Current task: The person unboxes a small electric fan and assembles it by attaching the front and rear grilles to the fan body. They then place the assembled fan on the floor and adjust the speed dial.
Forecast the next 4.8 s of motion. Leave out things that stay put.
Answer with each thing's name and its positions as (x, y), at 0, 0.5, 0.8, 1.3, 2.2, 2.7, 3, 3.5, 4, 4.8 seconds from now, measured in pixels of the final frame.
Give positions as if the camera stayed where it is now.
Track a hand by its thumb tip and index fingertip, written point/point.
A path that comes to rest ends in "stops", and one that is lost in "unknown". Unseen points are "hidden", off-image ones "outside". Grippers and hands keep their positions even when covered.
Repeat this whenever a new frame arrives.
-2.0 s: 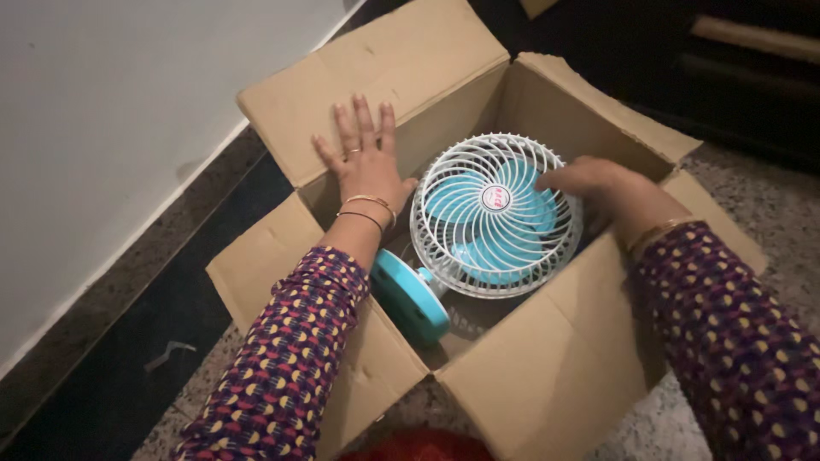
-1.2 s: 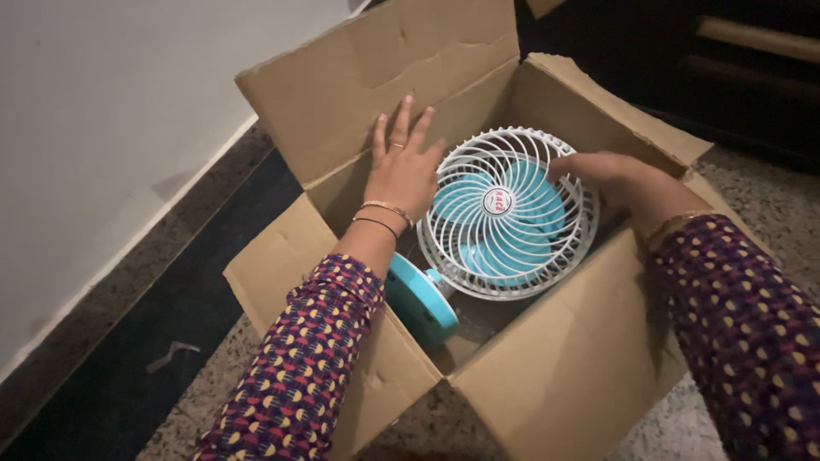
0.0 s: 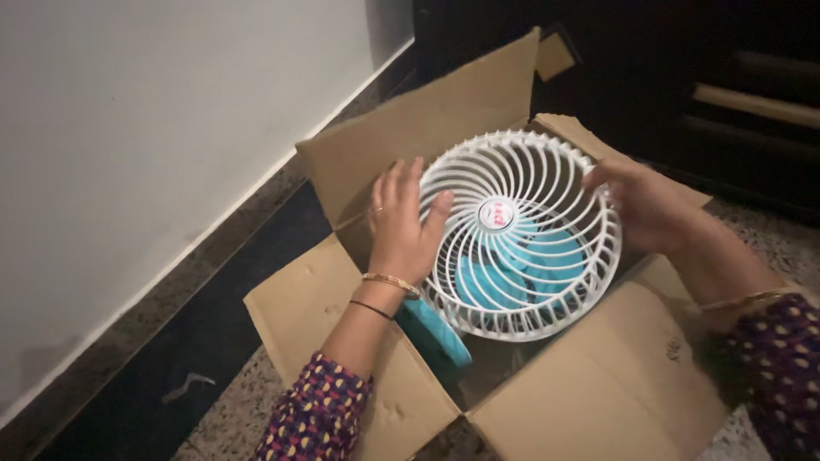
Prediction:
brown cardboard box: (500, 282) (490, 279) (490, 279) (490, 279) (490, 279) (490, 279) (490, 279) (441, 330) (438, 337) (481, 331)
white round front fan grille: (510, 230) (463, 211) (350, 190) (209, 235) (349, 232) (616, 289) (747, 261) (773, 361) (698, 393) outside
left hand: (448, 199)/(417, 161) (386, 186)/(378, 173) (286, 115)/(288, 120) (222, 312)/(173, 247) (385, 294)/(393, 250) (648, 327)/(662, 307) outside/(732, 381) (599, 413)/(612, 364) (617, 413)/(622, 367) (720, 383)/(706, 335)
right hand: (587, 185)/(576, 194) (572, 152)/(549, 167) (485, 126)/(433, 129) (377, 200)/(374, 169) (450, 232)/(409, 231) (754, 242)/(675, 220) outside/(809, 242) outside/(813, 407) (751, 451)/(731, 442) (765, 342)/(804, 302)

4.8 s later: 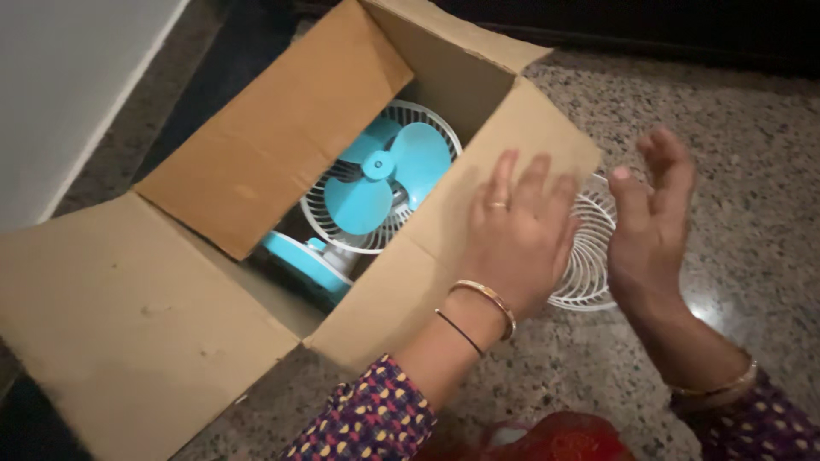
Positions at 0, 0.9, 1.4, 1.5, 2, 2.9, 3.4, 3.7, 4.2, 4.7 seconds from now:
brown cardboard box: (327, 205) (367, 213) (389, 213) (389, 211) (364, 197) (352, 181) (342, 190) (333, 214) stops
white table fan body with blue blades: (365, 190) (365, 190) (384, 190) (388, 187) (398, 179) (405, 173) (404, 179) (410, 190) (397, 193) (384, 191)
left hand: (573, 224)/(567, 178) (402, 245)/(394, 238) (381, 228)/(343, 195) (388, 226)/(345, 182) (302, 97)/(251, 5) (304, 97)/(300, 53) (357, 113)/(351, 82) (374, 139)/(358, 123) (365, 126)/(344, 113) (358, 90)/(330, 78)
right hand: (619, 179)/(660, 135) (426, 217)/(427, 212) (434, 228)/(428, 210) (443, 212)/(431, 199) (449, 180)/(437, 139) (423, 129)/(427, 114) (475, 136)/(486, 149) (457, 149)/(457, 166) (458, 128)/(473, 146) (451, 124)/(478, 135)

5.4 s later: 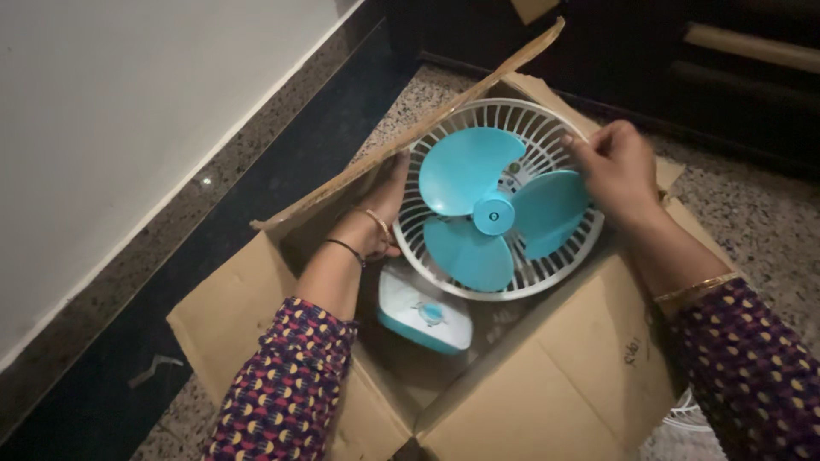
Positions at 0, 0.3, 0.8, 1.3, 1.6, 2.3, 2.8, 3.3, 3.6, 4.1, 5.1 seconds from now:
brown cardboard box: (451, 279) (458, 275) (465, 273) (464, 266) (467, 261) (455, 264) (422, 268) (396, 215) (396, 215) (396, 215) (250, 113)
white table fan body with blue blades: (484, 228) (489, 230) (474, 247) (468, 250) (467, 248) (458, 212) (438, 123) (551, 63) (654, 44) (676, 99) (496, 176)
left hand: (404, 154)/(399, 175) (401, 154)/(403, 181) (427, 168)/(417, 153) (416, 169)/(399, 159) (408, 159)/(391, 155) (230, 182)/(237, 161) (283, 177)/(296, 164) (400, 117)/(418, 106) (492, 81)/(497, 83) (581, 130)/(545, 133) (382, 117)/(401, 142)
right hand: (568, 138)/(590, 149) (568, 134)/(590, 141) (529, 161)/(542, 132) (518, 210)/(503, 158) (514, 190)/(488, 154) (503, 162)/(482, 105) (547, 21)/outside outside outside (691, 42)/(705, 15) (550, 145)/(605, 113)

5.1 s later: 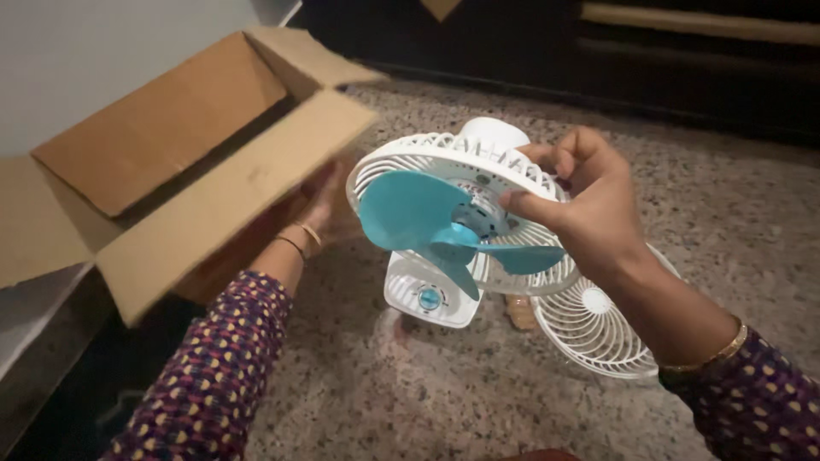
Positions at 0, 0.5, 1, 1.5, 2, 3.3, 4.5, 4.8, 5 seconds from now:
brown cardboard box: (211, 179) (230, 186) stops
white table fan body with blue blades: (461, 228) (446, 248) (448, 253) (451, 248) (462, 254) (474, 263) (470, 242) (478, 232) (479, 229)
left hand: (348, 157)/(370, 175) (353, 196)/(395, 205) (365, 229)/(385, 236) (416, 222)/(412, 215) (429, 270)/(418, 220) (433, 282)/(431, 245) (429, 159)/(425, 155) (434, 143)/(427, 160) (422, 138)/(423, 155)
right hand: (509, 195)/(557, 165) (478, 227)/(513, 199) (477, 249)/(501, 220) (480, 265)/(490, 220) (497, 274)/(502, 228) (508, 322)/(574, 271) (544, 277)/(577, 212) (564, 331)/(588, 301) (573, 372)/(596, 343)

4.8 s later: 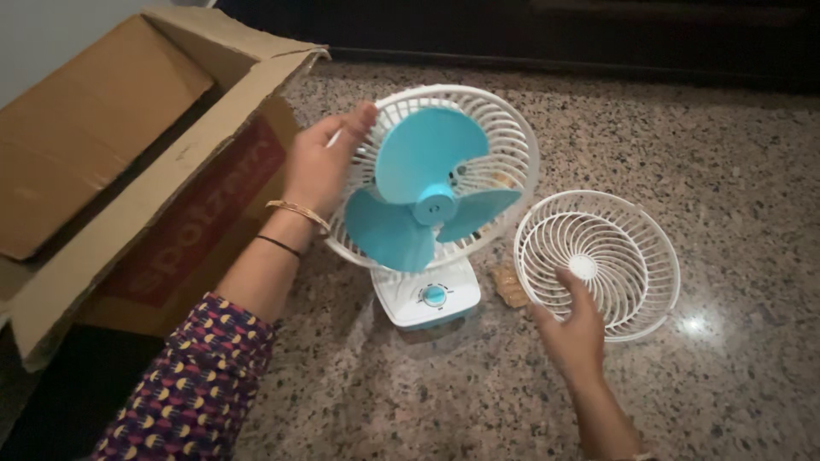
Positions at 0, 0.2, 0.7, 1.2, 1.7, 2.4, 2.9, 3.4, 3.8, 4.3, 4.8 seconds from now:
white round front fan grille: (594, 266) (594, 266) (606, 263) (650, 259) (672, 273) (657, 371) (487, 336) (450, 274) (440, 300) (413, 331) (417, 363)
white table fan body with blue blades: (433, 211) (434, 208) (430, 214) (428, 228) (454, 251) (456, 237) (445, 233) (449, 209) (437, 225) (424, 261) (429, 286)
left hand: (368, 114)/(368, 136) (353, 110)/(362, 130) (351, 128)/(361, 132) (359, 155)/(358, 154) (436, 254)/(414, 212) (411, 191)/(399, 170) (394, 177)/(400, 170) (403, 200)/(410, 182) (386, 239)/(393, 208) (368, 307)/(375, 256) (377, 344)/(365, 274)
right hand: (538, 305)/(561, 270) (553, 344)/(573, 311) (580, 324)/(590, 312) (747, 312)/(747, 304) (774, 319)/(760, 306) (803, 339)/(752, 328) (641, 284)/(599, 280) (504, 307)/(559, 227) (490, 337)/(527, 261) (452, 371)/(486, 300) (468, 413)/(497, 338)

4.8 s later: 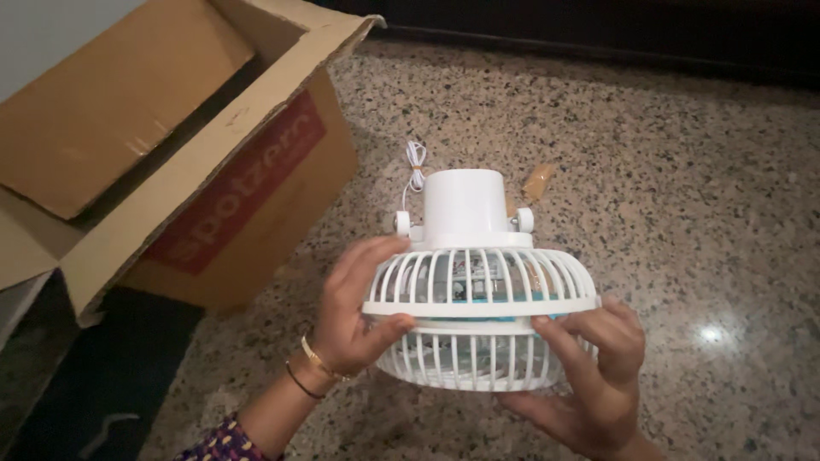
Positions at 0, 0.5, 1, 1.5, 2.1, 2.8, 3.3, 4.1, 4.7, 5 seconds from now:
white round front fan grille: (474, 355) (496, 365) (504, 392) (517, 420) (509, 413) (493, 381) (498, 386) (631, 356) (598, 379) (517, 369)
white table fan body with blue blades: (474, 262) (478, 267) (480, 287) (489, 310) (482, 302) (475, 262) (476, 266) (583, 259) (558, 269) (491, 268)
left hand: (415, 319)/(402, 242) (469, 331)/(462, 298) (523, 419)/(493, 348) (521, 441)/(496, 398) (486, 415)/(477, 376) (437, 331)/(438, 278) (351, 270)/(382, 249) (491, 300)/(528, 263) (526, 428)/(506, 301) (478, 409)/(392, 300)
right hand: (498, 395)/(541, 324) (497, 401)/(551, 332) (501, 415)/(561, 369) (534, 439)/(581, 408) (537, 443)/(596, 404) (482, 413)/(565, 364) (525, 396)/(610, 338) (694, 351)/(729, 317) (637, 363)/(704, 308) (551, 384)/(627, 308)

